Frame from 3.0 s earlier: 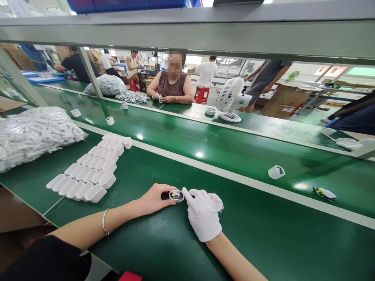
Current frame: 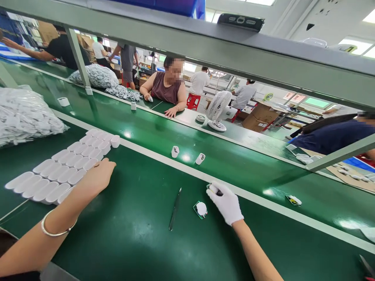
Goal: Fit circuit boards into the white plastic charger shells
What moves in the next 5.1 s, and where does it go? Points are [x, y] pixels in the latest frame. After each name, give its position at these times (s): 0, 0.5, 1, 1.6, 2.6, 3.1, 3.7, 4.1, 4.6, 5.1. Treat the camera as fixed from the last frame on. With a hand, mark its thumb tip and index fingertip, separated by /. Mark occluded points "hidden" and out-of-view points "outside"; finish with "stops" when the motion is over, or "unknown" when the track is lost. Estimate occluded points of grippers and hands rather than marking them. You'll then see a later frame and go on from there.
black tweezers: [175, 208] [175, 208] [175, 208] [175, 208] [175, 208] [175, 208] [175, 197] [179, 204] [180, 211] [184, 212]
white plastic charger shell: hidden [148, 191] [152, 201] [161, 215] [163, 226] [170, 245] [163, 210] stops
circuit board with white cap: [200, 209] [200, 209] [199, 224] [194, 222] [171, 230] [175, 242] [165, 209] [165, 209] [164, 213] [164, 212]
circuit board with white cap: [212, 188] [210, 202] [216, 208] stops
right hand: [210, 188]/[211, 182] [211, 217]/[201, 216] [200, 230]/[198, 210] [193, 227]/[193, 215] [175, 239]/[175, 215] [167, 244]/[166, 228] [176, 200]/[178, 200] [184, 207]/[180, 206] [185, 208]/[177, 205] [183, 210]/[172, 207]

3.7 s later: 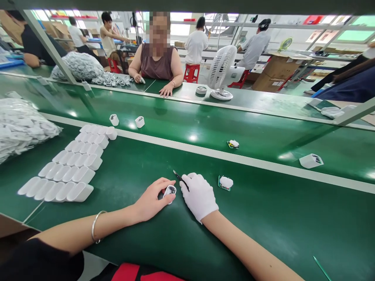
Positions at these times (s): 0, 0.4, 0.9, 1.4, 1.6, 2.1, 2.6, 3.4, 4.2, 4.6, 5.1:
black tweezers: [180, 178] [185, 185] [184, 192] [188, 193] [188, 192] [189, 195] [187, 196] [189, 195] [192, 200] stops
white plastic charger shell: [169, 193] [163, 190] [159, 198] [157, 198] [157, 200] [158, 200] [158, 203] [158, 205] [147, 215] [165, 219] [196, 209]
circuit board with white cap: [171, 191] [171, 191] [170, 196] [170, 195] [170, 196] [171, 195] [170, 195] [170, 196] [172, 206] [177, 211] hidden
left hand: [174, 194]/[177, 184] [174, 193]/[179, 184] [170, 201]/[176, 186] [171, 201]/[179, 194] [172, 201]/[178, 194] [172, 201]/[178, 194] [172, 200]/[179, 193] [172, 201]/[179, 194] [174, 212]/[180, 185] [174, 219]/[179, 201] [162, 137]/[160, 133]
right hand: [183, 181]/[184, 181] [191, 186]/[187, 186] [190, 189]/[182, 186] [189, 191]/[178, 188] [196, 190]/[185, 189] [191, 190]/[181, 189] [192, 190]/[179, 189] [193, 192]/[179, 189] [172, 206]/[173, 188] [176, 214]/[181, 196] [193, 190]/[183, 182]

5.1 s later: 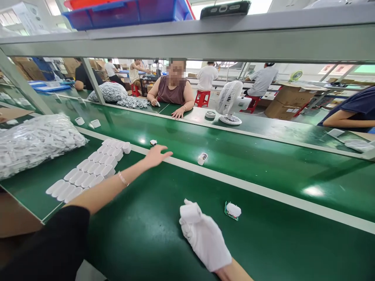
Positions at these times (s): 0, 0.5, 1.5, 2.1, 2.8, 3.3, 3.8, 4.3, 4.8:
white plastic charger shell: [190, 213] [213, 223] hidden [177, 158] stops
white plastic charger shell: [127, 148] [127, 148] [123, 148] [142, 168] [168, 198] [162, 203] [168, 200] [169, 208] [169, 209]
circuit board with white cap: [154, 142] [159, 148] [165, 185] [163, 202] [181, 214] [180, 218] [178, 213] stops
left hand: [170, 156]/[169, 152] [163, 147]/[160, 142] [129, 155]/[122, 153] [144, 169]/[141, 168] [167, 207]/[172, 190] [166, 207]/[164, 199] [164, 207]/[172, 182] [167, 214]/[175, 200] [167, 215]/[174, 202]
right hand: [195, 211]/[186, 203] [200, 199]/[191, 215] unknown

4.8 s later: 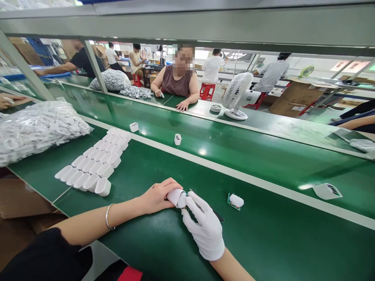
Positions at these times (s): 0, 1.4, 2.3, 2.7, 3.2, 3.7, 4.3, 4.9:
black tweezers: [216, 215] [195, 192] [196, 192] [195, 191] [206, 188] stops
white plastic charger shell: [176, 197] [179, 194] [180, 194] [181, 195] [180, 202] [182, 207] [179, 214] [211, 166]
circuit board with white cap: [182, 201] [180, 195] [181, 194] [181, 195] hidden hidden hidden [211, 166]
left hand: [174, 202]/[181, 191] [178, 193]/[182, 188] [178, 194]/[182, 188] [179, 196]/[184, 190] [177, 209]/[181, 200] [174, 209]/[182, 209] [178, 217]/[179, 206] [144, 192]/[137, 179]
right hand: [193, 206]/[188, 193] [202, 193]/[195, 189] [201, 191]/[187, 187] [198, 191]/[186, 188] [184, 208]/[182, 196] [193, 215]/[187, 206] [187, 216]/[187, 199] [208, 166]/[207, 167]

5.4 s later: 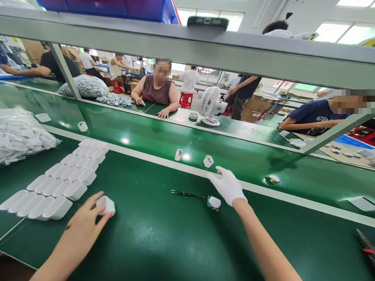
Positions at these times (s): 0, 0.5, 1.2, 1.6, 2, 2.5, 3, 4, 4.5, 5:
black tweezers: [187, 194] [187, 194] [187, 194] [187, 194] [187, 194] [187, 194] [187, 194] [183, 192] [191, 219] [188, 221]
white plastic charger shell: [106, 206] [174, 213] [169, 222] [173, 222] [175, 225] [176, 227] [178, 236] [179, 226] stops
circuit board with white cap: [214, 203] [216, 210] [201, 221] [186, 227] [184, 230] [181, 229] [184, 236] [181, 227] stops
left hand: [109, 208]/[106, 214] [173, 226]/[175, 205] [174, 227]/[174, 218] [176, 233]/[181, 204] [175, 231]/[183, 207] [174, 231]/[184, 208] [184, 255]/[186, 224] [180, 226]/[184, 220] stops
right hand: [210, 174]/[216, 167] [218, 214]/[217, 194] [206, 227]/[203, 216] [192, 234]/[189, 222] [190, 235]/[185, 225] [186, 236]/[180, 227] [179, 240]/[174, 228] [189, 192]/[186, 194] [204, 216]/[196, 220] [201, 219]/[193, 223]

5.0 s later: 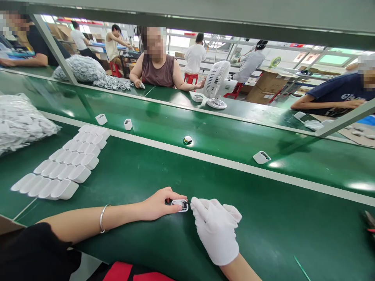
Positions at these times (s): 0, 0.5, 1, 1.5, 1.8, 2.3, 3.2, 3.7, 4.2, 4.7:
black tweezers: [190, 202] [192, 203] [193, 202] [194, 202] [201, 194] [228, 212] stops
white plastic charger shell: [180, 205] [180, 205] [180, 206] [181, 206] [180, 206] [196, 197] [200, 194] [204, 196] [203, 199] [201, 198]
circuit board with white cap: [187, 140] [187, 140] [187, 140] [187, 140] [187, 140] [162, 136] hidden hidden [176, 179] [176, 179]
left hand: [181, 208]/[188, 199] [181, 206]/[188, 199] [181, 207]/[189, 200] [181, 208]/[186, 198] [172, 161]/[170, 147] [167, 139]/[164, 132] [205, 189]/[200, 183] [211, 195]/[205, 190] [214, 205]/[207, 195] [209, 210]/[203, 191]
right hand: [202, 200]/[194, 204] [202, 200]/[195, 204] [200, 200]/[189, 203] [205, 198]/[201, 207] [208, 193]/[204, 198] [199, 191]/[197, 201] [205, 194]/[197, 183] [214, 197]/[199, 188] [207, 202]/[206, 206] [201, 206]/[200, 196]

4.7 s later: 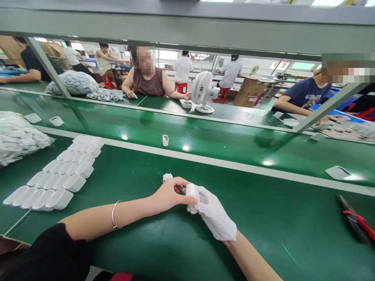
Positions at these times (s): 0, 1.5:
white plastic charger shell: [192, 194] [195, 146]
white plastic charger shell: [61, 199] [156, 187]
left hand: [198, 203]/[193, 187] [155, 197]/[158, 174]
right hand: [190, 200]/[190, 191] [169, 189]/[169, 178]

